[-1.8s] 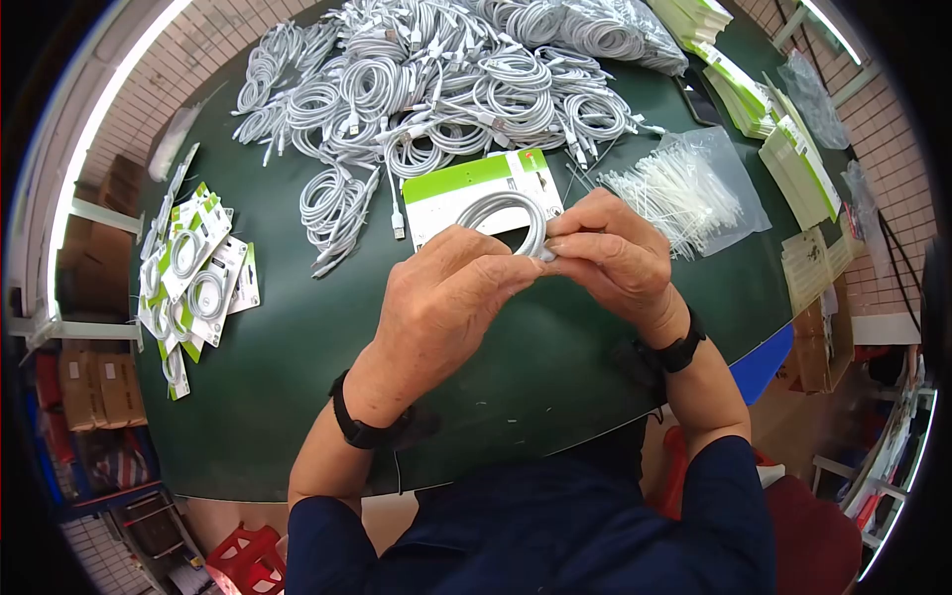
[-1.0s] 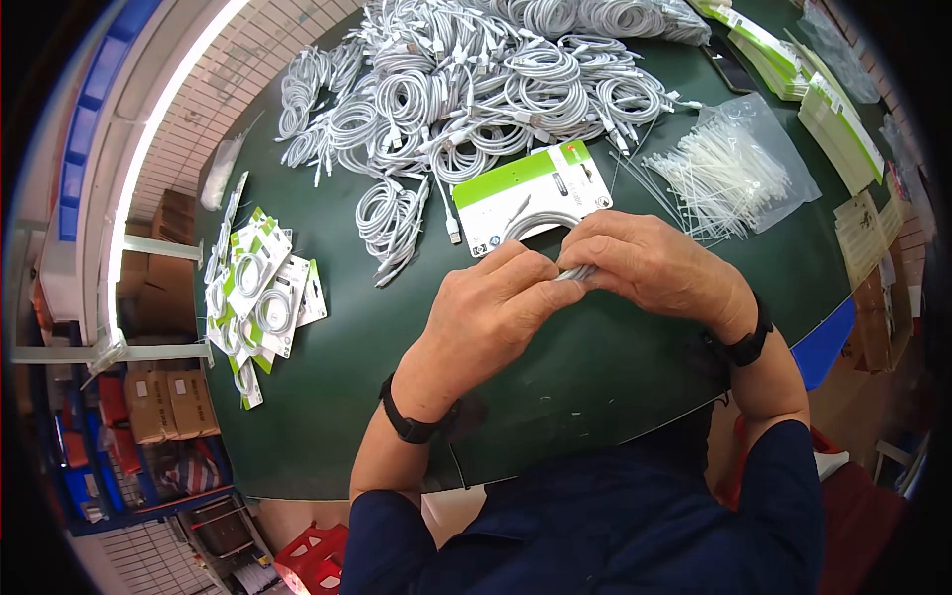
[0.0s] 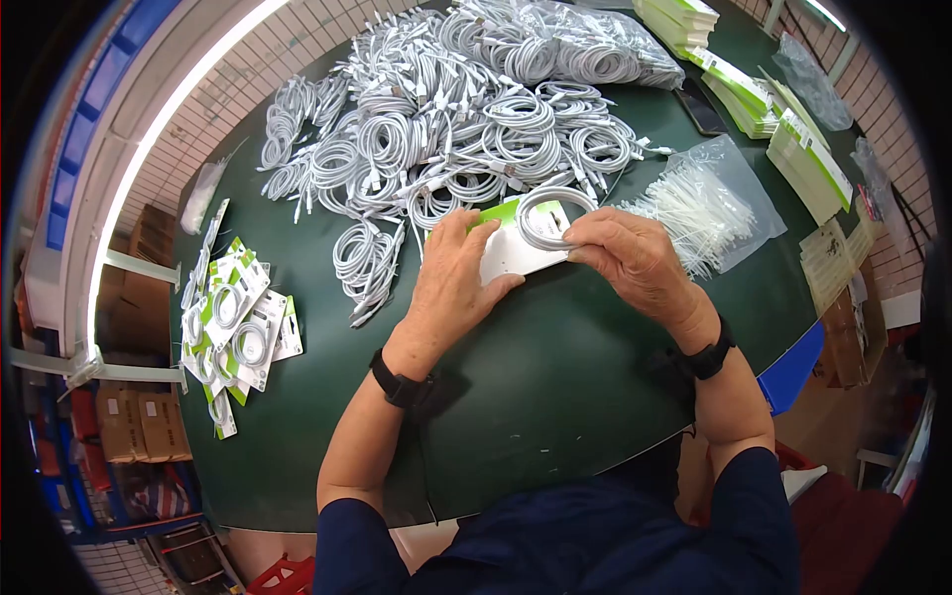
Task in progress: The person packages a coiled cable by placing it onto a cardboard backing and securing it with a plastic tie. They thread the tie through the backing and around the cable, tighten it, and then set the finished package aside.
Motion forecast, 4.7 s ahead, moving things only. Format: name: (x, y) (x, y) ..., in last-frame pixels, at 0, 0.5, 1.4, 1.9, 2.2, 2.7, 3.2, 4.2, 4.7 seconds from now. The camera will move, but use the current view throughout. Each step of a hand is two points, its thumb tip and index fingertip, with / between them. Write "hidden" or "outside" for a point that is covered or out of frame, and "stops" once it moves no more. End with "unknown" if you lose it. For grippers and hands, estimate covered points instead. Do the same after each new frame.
coiled white USB cable: (556, 217) (570, 203) (575, 203) (590, 189) (568, 216) (524, 269) (497, 336) (496, 306) (491, 311)
green and white backing card: (509, 244) (515, 240) (512, 247) (483, 208) (523, 307) (503, 332) (495, 368) (494, 315) (493, 326)
left hand: (511, 281)/(498, 224) (502, 286)/(487, 218) (496, 310)/(484, 220) (441, 239)/(448, 219) (481, 329)/(479, 320) (507, 357)/(505, 343) (490, 384)/(515, 367) (497, 319)/(497, 293) (481, 310)/(486, 295)
right hand: (574, 256)/(571, 237) (587, 237)/(589, 221) (589, 238)/(589, 220) (605, 229)/(611, 211) (588, 258)/(596, 237) (540, 302)/(540, 285) (526, 367)/(516, 359) (523, 355)/(508, 335) (519, 360)/(502, 336)

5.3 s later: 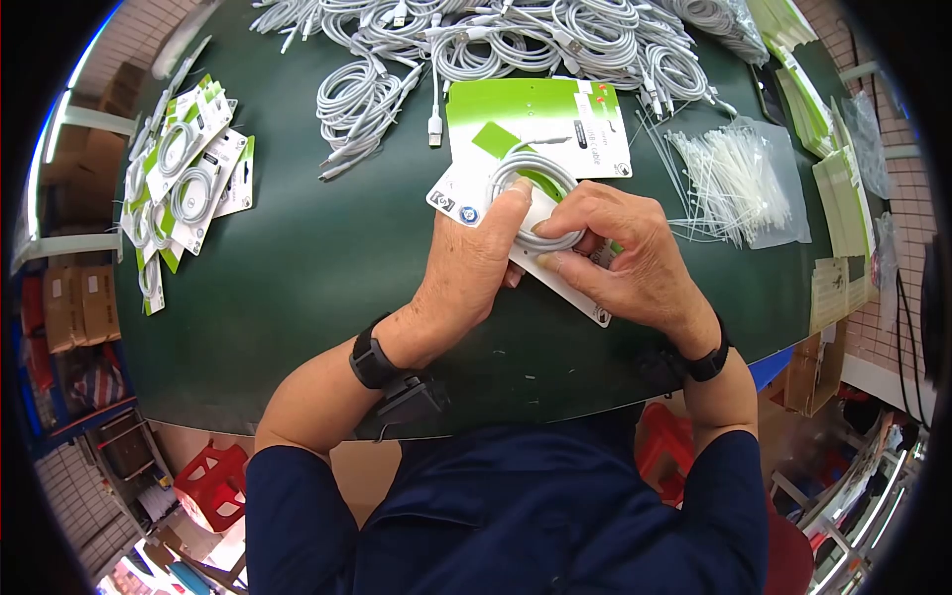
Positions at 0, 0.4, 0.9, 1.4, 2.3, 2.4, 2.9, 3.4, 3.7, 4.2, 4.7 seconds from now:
coiled white USB cable: (535, 202) (534, 204) (519, 174) (471, 143) (472, 156) (482, 169) (525, 273) (672, 454) hidden hidden hidden
green and white backing card: (533, 220) (531, 219) (527, 194) (484, 159) (497, 164) (508, 172) (540, 246) (607, 386) (613, 402) stops
white plastic zip tie: hidden hidden hidden hidden (680, 142) (687, 132) (705, 137) (713, 255) (683, 304) (664, 324) (644, 322)
left hand: (525, 184)/(528, 180) (522, 193)/(523, 183) (503, 173)/(501, 149) (461, 147)/(452, 122) (462, 153)/(443, 122) (472, 161)/(450, 132) (513, 262)/(514, 225) (551, 374)/(598, 350) (558, 392)/(611, 378) (577, 390)/(611, 367) (551, 401)/(617, 382)
right hand: (555, 259)/(543, 231) (551, 265)/(542, 237) (581, 230)/(587, 181) (677, 157)/(687, 137) (685, 143)/(687, 143) (693, 133)/(696, 133) (711, 152)/(721, 137) (728, 270)/(735, 239) (711, 342)/(717, 294) (693, 352)/(697, 310) (669, 331)/(671, 311)

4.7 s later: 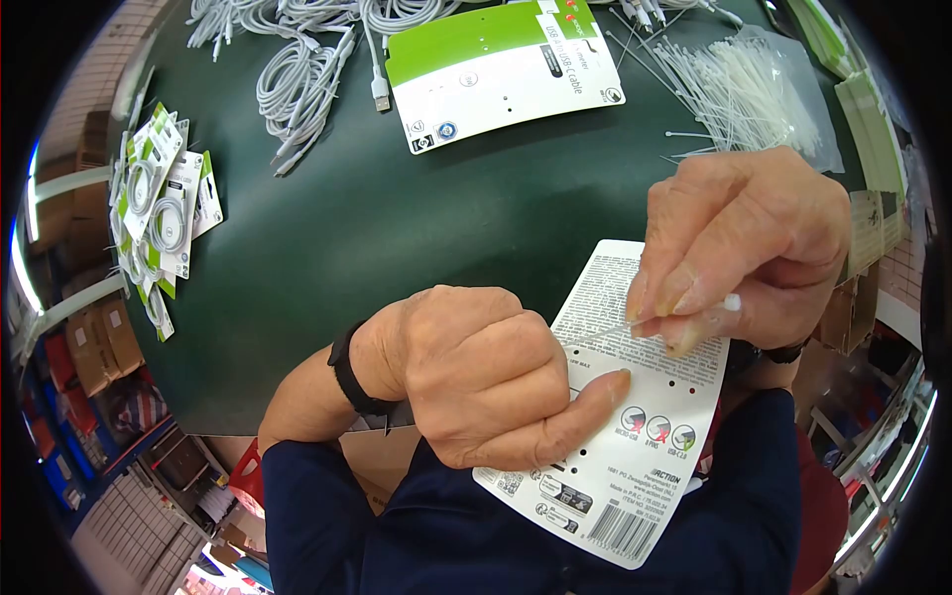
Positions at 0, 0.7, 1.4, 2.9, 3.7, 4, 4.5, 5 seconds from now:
coiled white USB cable: hidden (699, 478) (515, 34) (547, 63) (560, 69) (566, 71) (548, 71) (548, 71)
green and white backing card: (614, 405) (614, 397) (535, 26) (529, 52) (551, 60) stops
white plastic zip tie: (632, 323) (610, 328) (522, 164) (542, 131) (542, 129) (539, 134) (543, 149) (551, 145)
left hand: (545, 391)/(611, 382) (572, 375)/(613, 357) (490, 20)/(472, 1) (534, 73)/(530, 61) (538, 73)/(514, 40) (542, 68)/(518, 31) (531, 70)/(483, 7) (530, 74)/(486, 10)
right hand: (669, 333)/(672, 306) (632, 320)/(625, 302) (568, 190)/(531, 159) (552, 143)/(562, 144) (560, 150)/(566, 136) (557, 174)/(562, 159) (544, 215)/(554, 206) (539, 202)/(569, 190)

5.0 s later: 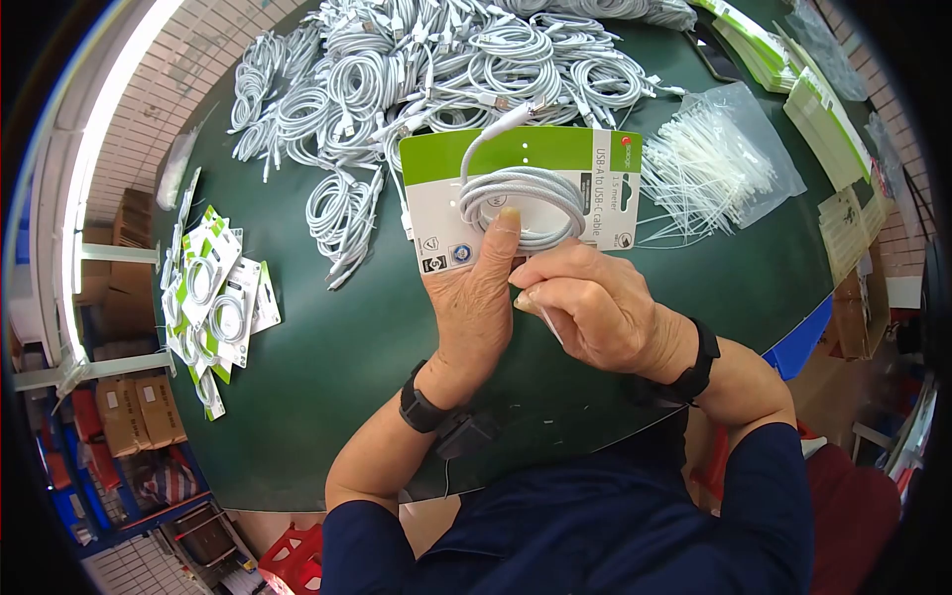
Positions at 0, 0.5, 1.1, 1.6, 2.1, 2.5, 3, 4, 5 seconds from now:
coiled white USB cable: (522, 208) (537, 204) (535, 208) (531, 211) (528, 212) (528, 211) (529, 210) (533, 206) (572, 273)
green and white backing card: (522, 195) (538, 205) (526, 199) (519, 196) (515, 196) (514, 196) (515, 196) (521, 195) (579, 249)
white plastic zip tie: (528, 265) (553, 204) (533, 261) (538, 270) (540, 275) (541, 276) (541, 277) (535, 273) (566, 308)
left hand: (509, 215)/(477, 166) (530, 227)/(501, 190) (522, 223)/(513, 203) (520, 220)/(507, 204) (515, 220)/(502, 202) (513, 220)/(501, 204) (516, 223)/(508, 208) (519, 227)/(517, 212) (553, 266)/(542, 226)
right hand: (527, 304)/(541, 294) (551, 233)/(555, 218) (564, 261)/(529, 237) (565, 274)/(536, 267) (562, 269)/(542, 267) (559, 269)/(539, 263) (556, 266)/(539, 258) (550, 254)/(531, 244) (639, 239)/(601, 230)

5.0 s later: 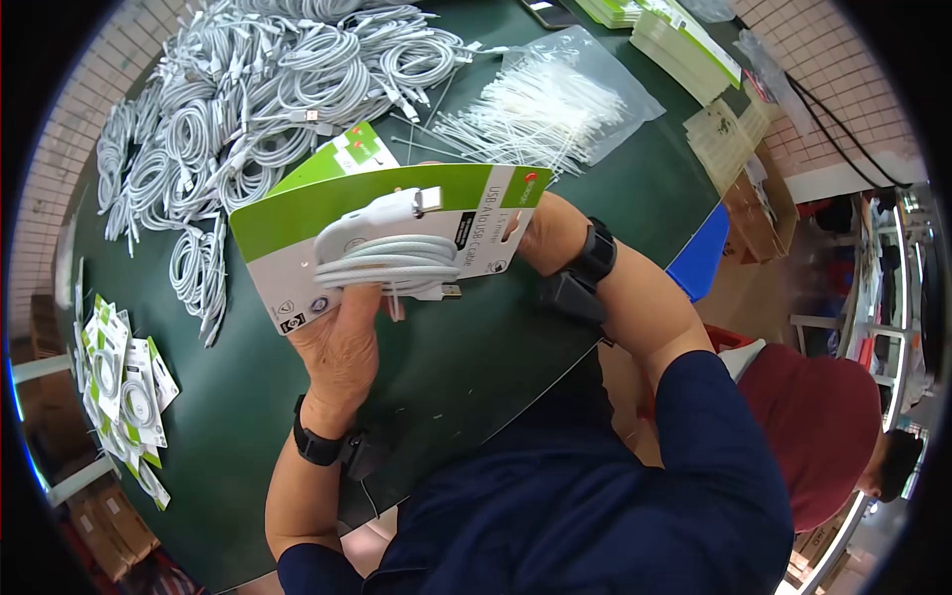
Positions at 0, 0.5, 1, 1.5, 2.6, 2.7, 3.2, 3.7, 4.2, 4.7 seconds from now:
coiled white USB cable: (390, 265) (396, 262) (421, 298) (397, 246) (354, 278) (353, 278) (367, 276) (361, 268) stops
green and white backing card: (391, 238) (403, 236) (402, 267) (380, 215) (365, 261) (361, 262) (368, 267) (354, 252) (351, 256) (368, 255)
white plastic zip tie: (394, 302) (395, 263) (396, 225) hidden hidden hidden hidden hidden hidden (344, 242)
left hand: (367, 263)/(349, 227) (380, 262)/(361, 220) (403, 254)/(387, 255) (378, 243)/(380, 230) (334, 286)/(303, 216) (337, 277)/(317, 212) (344, 274)/(342, 223) (330, 275)/(330, 254) (333, 281)/(332, 264) (331, 284)/(332, 270)
right hand: (464, 207)/(425, 211) (378, 199)/(379, 202) (388, 191)/(398, 196) (400, 170)/(407, 174) (392, 222)/(372, 198) (393, 223)/(372, 199) (373, 241)/(375, 219) (375, 244)/(381, 227) (380, 254)/(386, 237) (470, 150)/(471, 132)

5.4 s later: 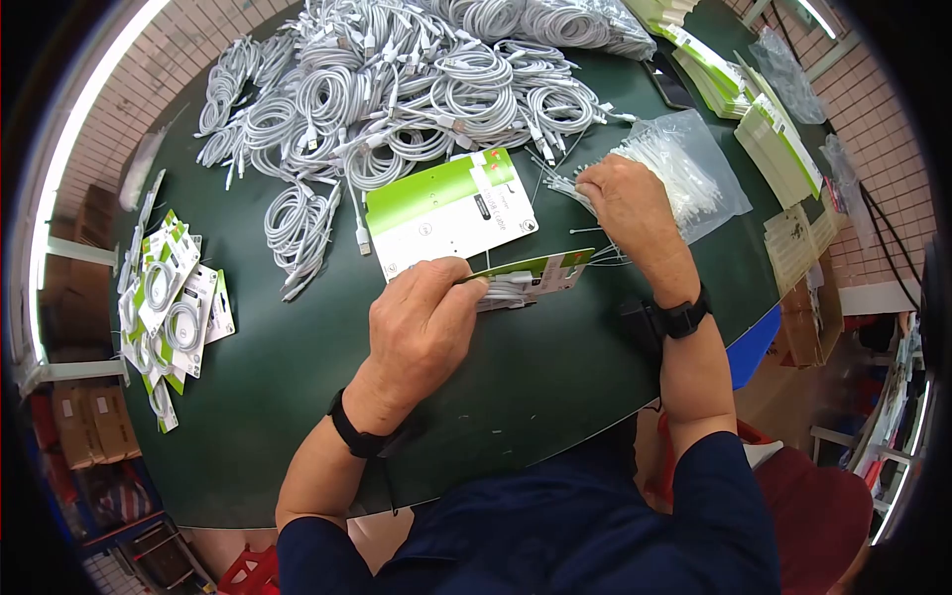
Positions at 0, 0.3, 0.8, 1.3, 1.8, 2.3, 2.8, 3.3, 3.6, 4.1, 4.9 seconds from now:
coiled white USB cable: (500, 292) (514, 302) (535, 323) (534, 325) (534, 326) (535, 325) (538, 323) (535, 321) (536, 321) (537, 320) (504, 327)
green and white backing card: (506, 281) (517, 291) (542, 312) (543, 312) (544, 313) (543, 312) (544, 310) (539, 307) (538, 308) (538, 307) (514, 315)
white plastic zip tie: (488, 260) (503, 265) (520, 283) (522, 288) (524, 285) (525, 289) hidden hidden hidden hidden (522, 221)
white plastic zip tie: (574, 181) (569, 159) (546, 229) (518, 257) (520, 263) (515, 268) (534, 336) (539, 341) (536, 338) (543, 343) (506, 265)
left hand: (463, 296)/(477, 285) (477, 304)/(491, 298) (494, 324)/(507, 319) (493, 325)/(508, 319) (492, 327)/(510, 323) (493, 325)/(509, 322) (500, 323)/(510, 318) (497, 325)/(509, 318) (499, 324)/(509, 318) (503, 322)/(509, 318) (474, 322)/(480, 304)
right hand: (580, 184)/(583, 185) (577, 169)/(580, 161) (551, 182)/(547, 181) (518, 216)/(516, 217) (517, 222)/(515, 223) (507, 249)/(512, 249) (515, 265)/(505, 267) (519, 272)/(514, 266) (518, 266)/(512, 259) (516, 280)/(514, 268) (554, 243)/(541, 221)

